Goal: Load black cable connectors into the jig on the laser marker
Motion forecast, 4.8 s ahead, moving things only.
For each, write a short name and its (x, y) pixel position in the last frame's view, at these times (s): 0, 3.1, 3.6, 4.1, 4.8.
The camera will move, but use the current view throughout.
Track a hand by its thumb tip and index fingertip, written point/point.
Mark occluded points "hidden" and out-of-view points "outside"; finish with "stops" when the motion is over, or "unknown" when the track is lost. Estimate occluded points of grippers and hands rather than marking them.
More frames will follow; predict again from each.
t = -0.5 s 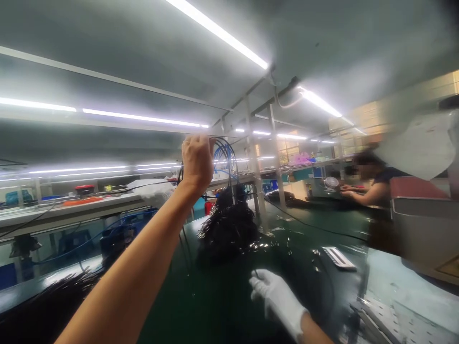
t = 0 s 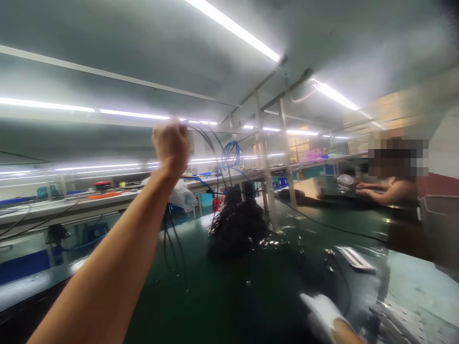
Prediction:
bunch of black cables with metal connectors: (185, 134) outside outside outside outside
left hand: (184, 122)/(185, 134) outside outside outside outside

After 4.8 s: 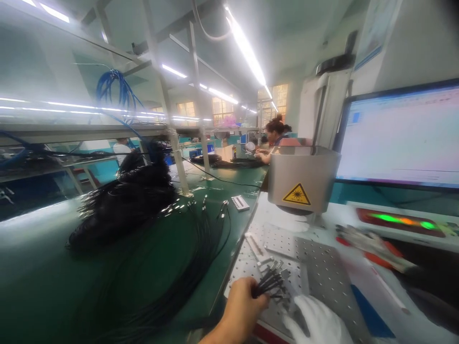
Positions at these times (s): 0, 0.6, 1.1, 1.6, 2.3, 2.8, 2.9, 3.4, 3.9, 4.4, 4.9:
bunch of black cables with metal connectors: (264, 285) (269, 292) (268, 295) (261, 281) (269, 286) (267, 288) (267, 289) (262, 287) (264, 287) (265, 289) (259, 290)
slotted metal jig base: (284, 287) (286, 290) (288, 292) (283, 285) (289, 287) (285, 285) (285, 284) (283, 282) (282, 280) (279, 278) (277, 278)
left hand: (264, 301)/(259, 305) (266, 308)/(266, 315) (266, 310)/(267, 314) (265, 282)/(257, 293) (261, 296)/(263, 300) (261, 298)/(262, 303) (262, 298)/(263, 304) (262, 285)/(260, 285) (259, 289)/(258, 294) (259, 289)/(259, 295) (260, 279)/(257, 276)

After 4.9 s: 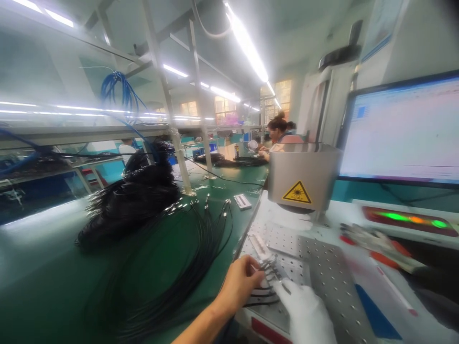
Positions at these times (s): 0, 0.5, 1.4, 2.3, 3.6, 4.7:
left hand: (261, 279)/(259, 275) (262, 281)/(263, 285) (260, 285)/(263, 286) (258, 281)/(259, 280) (259, 279)/(260, 281) (256, 280)/(264, 282)
right hand: (301, 306)/(273, 283) (296, 314)/(274, 286) (300, 297)/(274, 279) (293, 303)/(272, 284) (299, 289)/(275, 270) (294, 293)/(271, 276)

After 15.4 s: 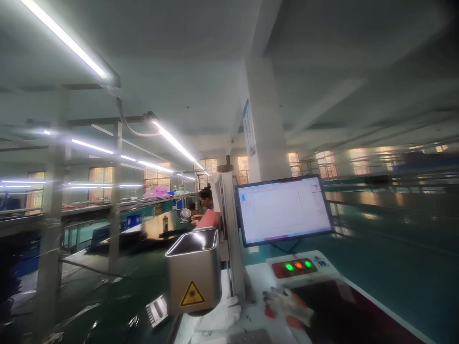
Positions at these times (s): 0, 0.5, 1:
right hand: (285, 289)/(260, 290) (278, 337)/(275, 316) outside

